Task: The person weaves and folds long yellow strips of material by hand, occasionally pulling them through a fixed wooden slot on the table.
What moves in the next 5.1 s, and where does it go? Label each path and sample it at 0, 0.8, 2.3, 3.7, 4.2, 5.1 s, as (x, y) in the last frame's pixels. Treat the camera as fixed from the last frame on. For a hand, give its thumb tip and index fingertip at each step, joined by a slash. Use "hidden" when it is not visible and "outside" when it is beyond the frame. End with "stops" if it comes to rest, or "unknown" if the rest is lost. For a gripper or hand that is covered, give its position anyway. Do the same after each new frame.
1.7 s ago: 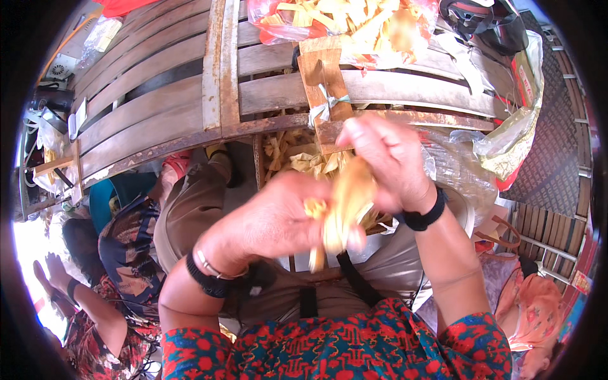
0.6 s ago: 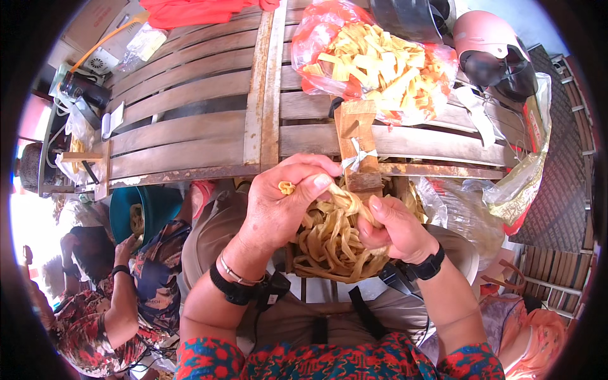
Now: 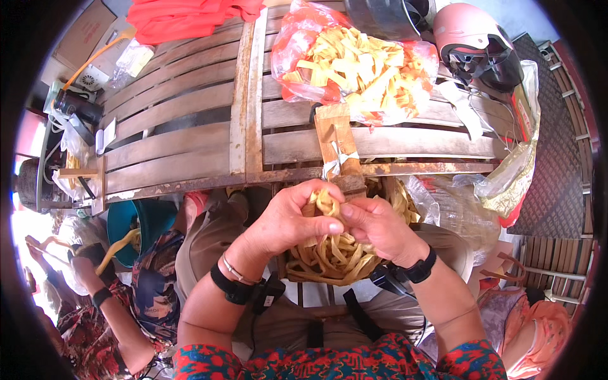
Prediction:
bunch of folded yellow strips: (325, 203) (314, 181) (327, 217) (346, 266) (324, 215) (306, 206)
left hand: (339, 218)/(338, 202) (313, 164)/(309, 168) (323, 211)/(326, 206) (361, 273)/(364, 280) (339, 215)/(332, 199) (328, 207)/(326, 197)
right hand: (344, 204)/(335, 222) (362, 169)/(363, 159) (339, 203)/(331, 224) (339, 217)/(352, 219) (338, 202)/(330, 207) (336, 208)/(336, 232)

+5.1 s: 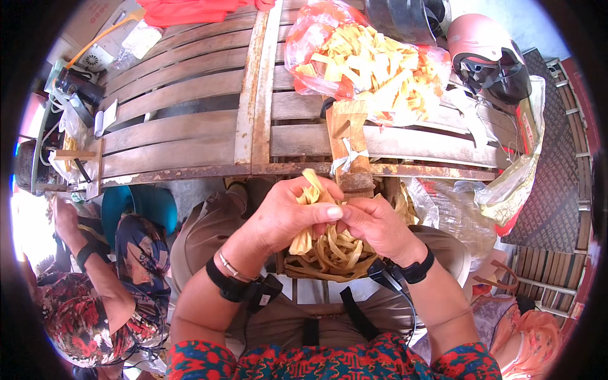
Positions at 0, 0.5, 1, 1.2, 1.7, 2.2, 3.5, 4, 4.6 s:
bunch of folded yellow strips: (313, 201) (332, 162) (310, 191) (316, 215) (324, 228) (327, 209) (328, 173) (315, 221) (335, 237)
left hand: (337, 204)/(334, 193) (327, 156)/(324, 157) (318, 152)/(325, 156) (336, 189)/(346, 184) (351, 252)/(360, 231) (334, 216)/(339, 203) (333, 169)/(331, 165) (336, 210)/(335, 214) (338, 241)/(353, 220)
right hand: (344, 205)/(341, 230) (371, 154)/(381, 155) (440, 191)/(452, 195) (349, 209)/(355, 212) (342, 210)/(349, 220) (348, 205)/(342, 207) (367, 169)/(376, 174) (331, 226)/(347, 225) (338, 233)/(341, 241)

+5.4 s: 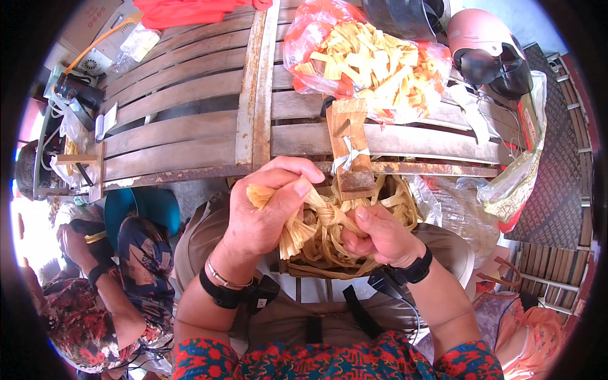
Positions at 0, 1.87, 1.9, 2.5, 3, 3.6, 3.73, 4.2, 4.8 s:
bunch of folded yellow strips: (312, 207) (333, 233) (327, 233) (334, 207) (317, 201) (329, 160) (328, 184) (334, 236) (330, 211)
left hand: (311, 189)/(316, 193) (343, 241)/(355, 220) (342, 241)/(351, 222) (332, 216)/(336, 210) (336, 213)/(335, 203) (320, 159)/(317, 155) (324, 172)/(329, 163) (356, 257)/(364, 245) (331, 217)/(337, 201)
right hand: (356, 206)/(349, 244) (326, 232)/(330, 242) (324, 237)/(327, 246) (334, 213)/(341, 217) (347, 202)/(343, 232) (374, 157)/(381, 154) (361, 187)/(361, 179) (347, 208)/(346, 213) (347, 205)/(342, 205)

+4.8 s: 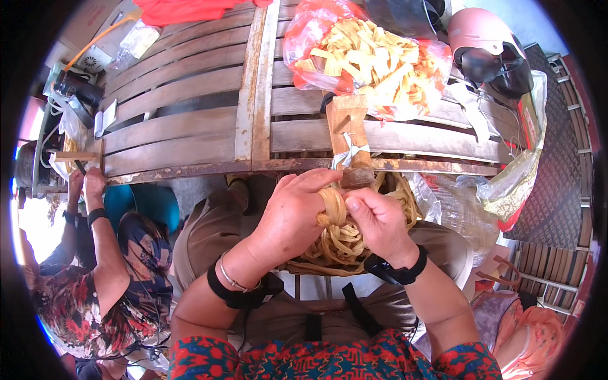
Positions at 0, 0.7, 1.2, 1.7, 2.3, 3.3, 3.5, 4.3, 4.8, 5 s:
bunch of folded yellow strips: (332, 207) (321, 196) (333, 157) (329, 206) (341, 228) (323, 189) (317, 196) (329, 224) (346, 219) (332, 198)
left hand: (332, 213)/(339, 197) (337, 203)/(333, 194) (334, 156)/(335, 152) (341, 215)/(344, 224) (337, 228)/(347, 212) (329, 194)/(329, 188) (333, 199)/(330, 194) (350, 218)/(350, 230) (344, 215)/(347, 205) (343, 200)/(339, 187)
right hand: (348, 201)/(343, 201) (346, 200)/(340, 228) (368, 158)/(379, 161) (334, 227)/(349, 226) (338, 216)/(336, 223) (354, 196)/(346, 225) (353, 196)/(350, 214) (342, 223)/(357, 225) (341, 216)/(340, 222) (352, 189)/(344, 189)

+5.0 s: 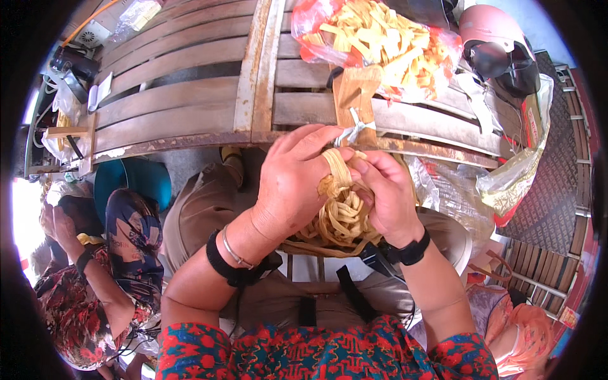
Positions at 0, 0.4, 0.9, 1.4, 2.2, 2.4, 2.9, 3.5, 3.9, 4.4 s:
bunch of folded yellow strips: (336, 174) (331, 183) (320, 171) (375, 187) (332, 211) (359, 235) (350, 218) (340, 179) (335, 179) (317, 174)
left hand: (348, 176)/(344, 162) (335, 185)/(337, 181) (346, 173)/(343, 158) (370, 201)/(367, 194) (345, 186)/(349, 199) (359, 235)/(356, 248) (369, 230)/(383, 219) (350, 186)/(361, 165) (320, 192)/(337, 181) (325, 158)/(328, 161)
right hand: (357, 166)/(348, 165) (346, 178)/(346, 190) (349, 171)/(340, 204) (411, 151)/(392, 152) (342, 186)/(354, 188) (361, 180)/(368, 183) (356, 171)/(359, 176) (361, 170)/(355, 177) (338, 187)/(345, 181) (373, 173)/(360, 176)

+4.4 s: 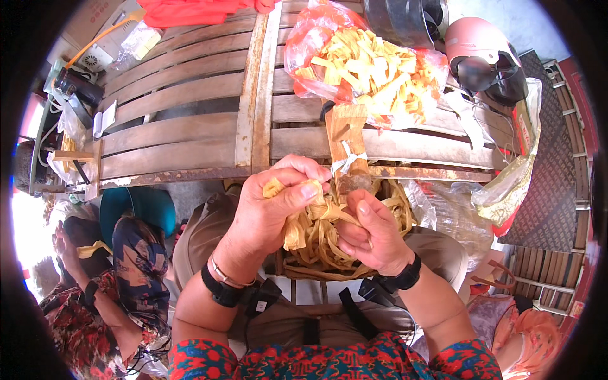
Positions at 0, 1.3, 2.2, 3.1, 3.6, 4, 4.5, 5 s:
bunch of folded yellow strips: (312, 207) (324, 186) (330, 172) (323, 168) (290, 157) (323, 189) hidden hidden
left hand: (317, 192)/(320, 195) (339, 187)/(340, 177) (336, 170)/(333, 165) (325, 164)/(319, 161) (301, 145)/(305, 144) (340, 183)/(339, 193) (319, 213)/(318, 208) (315, 201)/(321, 193)
right hand: (363, 202)/(351, 206) (374, 178)/(373, 180) (364, 166)/(367, 158) (371, 160)/(375, 152) (327, 216)/(332, 194) (339, 205)/(344, 189) (407, 64)/(410, 55) (347, 250)/(353, 236)

